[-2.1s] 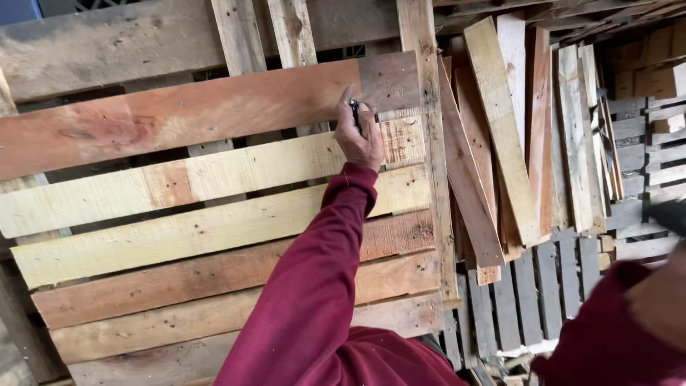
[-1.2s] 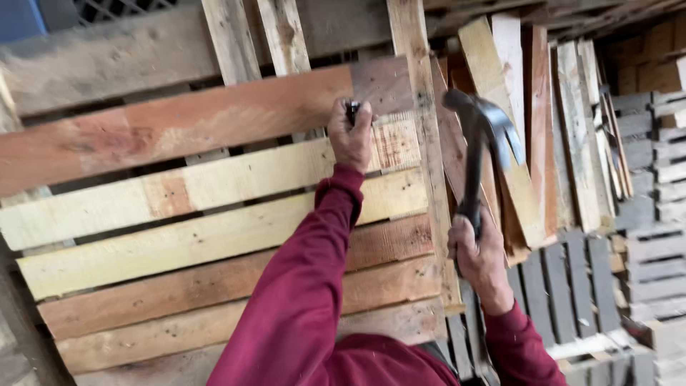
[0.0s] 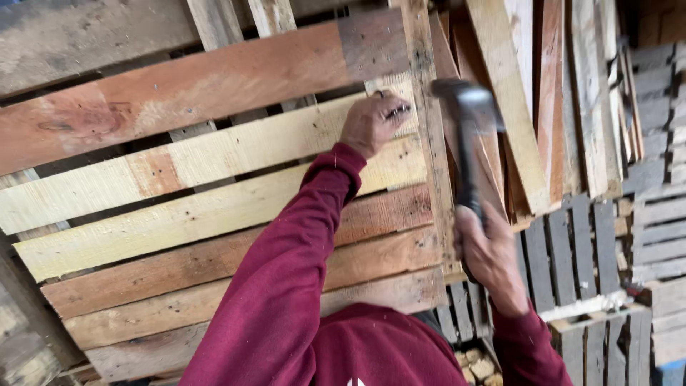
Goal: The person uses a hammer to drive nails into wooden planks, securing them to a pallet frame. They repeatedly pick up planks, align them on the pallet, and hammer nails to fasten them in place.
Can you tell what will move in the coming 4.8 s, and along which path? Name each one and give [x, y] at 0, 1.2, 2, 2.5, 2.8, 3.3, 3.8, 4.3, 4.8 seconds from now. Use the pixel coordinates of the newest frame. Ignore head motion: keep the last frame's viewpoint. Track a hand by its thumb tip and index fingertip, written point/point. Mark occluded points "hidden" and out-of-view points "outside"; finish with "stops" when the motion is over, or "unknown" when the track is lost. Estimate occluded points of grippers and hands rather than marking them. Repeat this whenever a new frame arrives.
claw hammer with black handle: [467, 166] outside [452, 174] [440, 203] [445, 209] [501, 193] [597, 207] [678, 265] [647, 249]
bunch of nails: [393, 110] [354, 83] [367, 146] [373, 137] [388, 149] [389, 149] [360, 126] stops
left hand: [413, 111]/[411, 104] [367, 74]/[363, 80] [367, 124]/[366, 122] [394, 137]/[392, 135] [412, 149]/[404, 138] [410, 142]/[410, 134] [369, 116]/[370, 112] [361, 109]/[367, 110] [366, 119]/[368, 109]
right hand: [466, 211]/[460, 215] [677, 222]/[617, 209] [451, 217]/[449, 225] [441, 241]/[434, 248] [444, 247]/[439, 253] [488, 243]/[474, 243] [577, 244]/[533, 244] [597, 280]/[575, 272] [573, 331]/[528, 268]

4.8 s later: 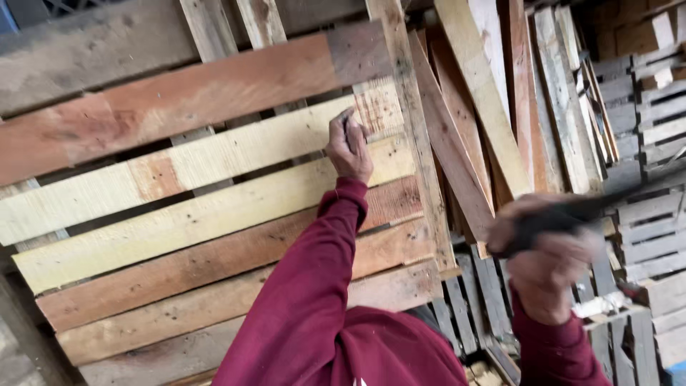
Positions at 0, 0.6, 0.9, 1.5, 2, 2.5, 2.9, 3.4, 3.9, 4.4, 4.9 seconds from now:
claw hammer with black handle: [611, 200] [460, 191] [441, 209] [453, 222] [506, 224] [435, 214] [643, 310] [591, 303] [429, 250] [411, 261] [407, 261]
bunch of nails: [347, 127] [341, 133] [370, 154] [390, 166] [353, 146] [349, 148] [347, 147] [351, 146] [356, 180] [361, 216] [381, 187]
left hand: [353, 119]/[355, 110] [360, 126]/[365, 123] [390, 147]/[389, 145] [408, 167]/[406, 158] [363, 129]/[362, 129] [360, 135]/[357, 140] [357, 132]/[352, 131] [361, 133]/[362, 133] [351, 156]/[360, 148] [366, 194]/[371, 195] [404, 183]/[402, 176]
right hand: [556, 282]/[512, 237] [445, 221]/[438, 227] [435, 249]/[433, 253] [439, 261]/[433, 259] [445, 264]/[439, 255] [437, 234]/[440, 255] [514, 251]/[488, 243] [524, 296]/[482, 262] [425, 285]/[419, 292] [408, 290]/[403, 299] [403, 292]/[399, 301]

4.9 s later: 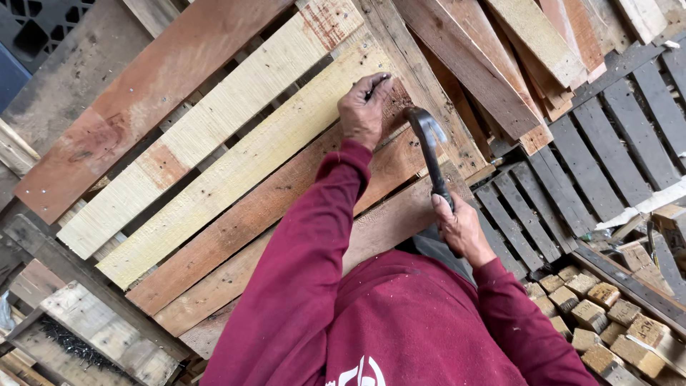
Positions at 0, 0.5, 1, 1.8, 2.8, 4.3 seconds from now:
claw hammer with black handle: [433, 166] [466, 141] [525, 129] [472, 192] [444, 171] [473, 124]
bunch of nails: [372, 91] [380, 97] [377, 96] hidden hidden [346, 97]
left hand: [394, 75]/[391, 69] [401, 81]/[400, 70] [397, 79]/[393, 66] [416, 195]/[385, 147] [382, 150]/[343, 113] [351, 82]/[353, 78]
right hand: [437, 199]/[437, 210] [457, 191]/[451, 191] [490, 195]/[474, 185] [470, 229]/[462, 240] [446, 207]/[442, 216] [473, 158]/[470, 174]

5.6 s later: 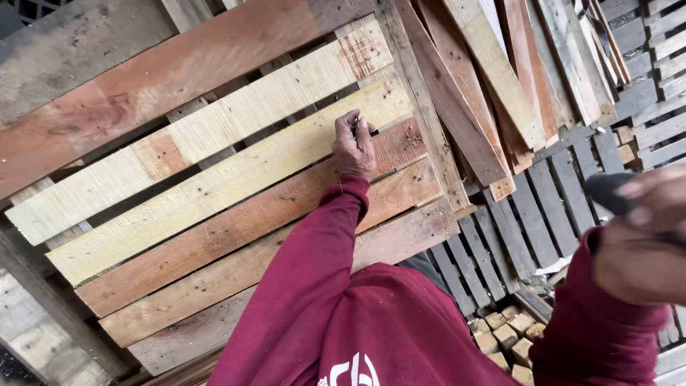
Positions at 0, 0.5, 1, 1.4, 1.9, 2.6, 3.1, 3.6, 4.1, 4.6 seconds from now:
claw hammer with black handle: [643, 204] [482, 176] [441, 204] [457, 212] [455, 253] [451, 224] [454, 224] [418, 247] [426, 243] [410, 250]
bunch of nails: [355, 127] [357, 136] [371, 168] [375, 157] [399, 177] [402, 182] hidden hidden hidden hidden
left hand: [360, 114]/[356, 108] [350, 108]/[351, 111] [375, 136]/[374, 142] [395, 157]/[390, 150] [415, 167]/[411, 162] [427, 164]/[428, 157] [403, 219]/[380, 174] [398, 221]/[378, 180] stops
right hand: [673, 223]/[614, 210] [465, 212]/[455, 209] [425, 233]/[424, 232] [444, 250]/[437, 253] [440, 283]/[434, 283] [448, 266]/[441, 271] [448, 256]/[443, 265] [418, 278]/[421, 285] [419, 274]/[418, 284] [408, 279]/[413, 289]

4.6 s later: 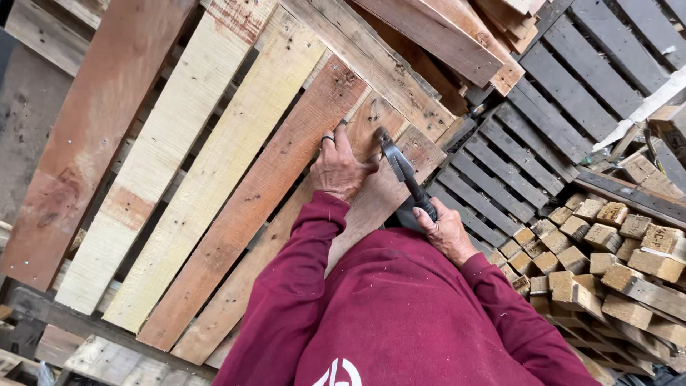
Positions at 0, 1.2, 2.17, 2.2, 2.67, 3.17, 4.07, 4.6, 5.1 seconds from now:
claw hammer with black handle: [409, 180] [423, 138] [417, 149] [426, 145] [420, 140] [409, 117] [398, 112] [422, 112] [428, 112]
bunch of nails: hidden [331, 141] [332, 143] [334, 146] [327, 134] [324, 88] [295, 86] [288, 90] [284, 90]
left hand: [381, 155]/[340, 123] [333, 127]/[326, 108] [342, 128]/[338, 131] [341, 128]/[338, 131] [318, 113]/[328, 106] [346, 70]/[343, 64] [295, 60]/[294, 52] [283, 72]/[271, 52] [278, 70]/[277, 62]
right hand: [416, 211]/[428, 217] [427, 175]/[439, 190] [440, 172]/[440, 185] [428, 173]/[431, 189] [425, 168]/[424, 171] [417, 155]/[419, 165] [440, 150]/[430, 159] [429, 143]/[438, 161] [431, 140]/[432, 151]

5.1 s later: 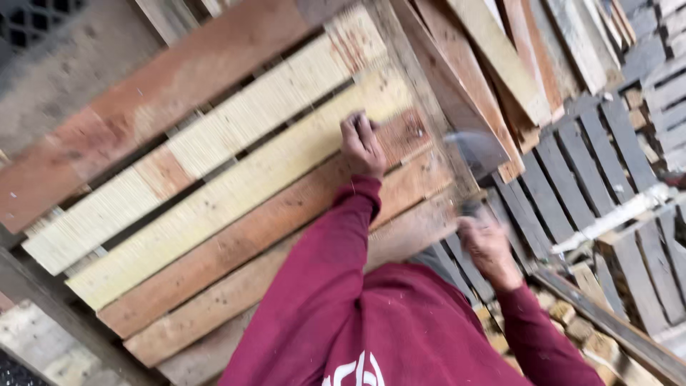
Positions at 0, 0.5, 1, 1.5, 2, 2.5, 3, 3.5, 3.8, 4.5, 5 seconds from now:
claw hammer with black handle: [469, 184] [471, 189] [438, 184] [455, 221] [456, 229] [474, 221] [484, 221] [474, 221] [666, 333] [422, 185] [298, 156]
bunch of nails: [359, 129] [362, 124] [372, 153] [404, 174] [419, 184] [390, 174] [389, 172] [391, 173] [391, 172] [352, 190] [283, 251]
left hand: [362, 112]/[362, 105] [368, 113]/[360, 99] [371, 128]/[367, 134] [430, 169]/[426, 167] [439, 183]/[440, 173] [402, 158]/[397, 164] [397, 152]/[396, 155] [400, 154]/[398, 156] [402, 160]/[401, 159] [352, 172]/[361, 166] [264, 239]/[269, 238]
right hand: [468, 208]/[462, 216] [463, 204]/[458, 217] [441, 214]/[441, 217] [446, 254]/[444, 260] [453, 269]/[451, 274] [473, 248]/[470, 262] [483, 252]/[476, 268] [472, 256]/[466, 267] [624, 335]/[594, 292] [426, 226]/[421, 237] [333, 188]/[345, 193]

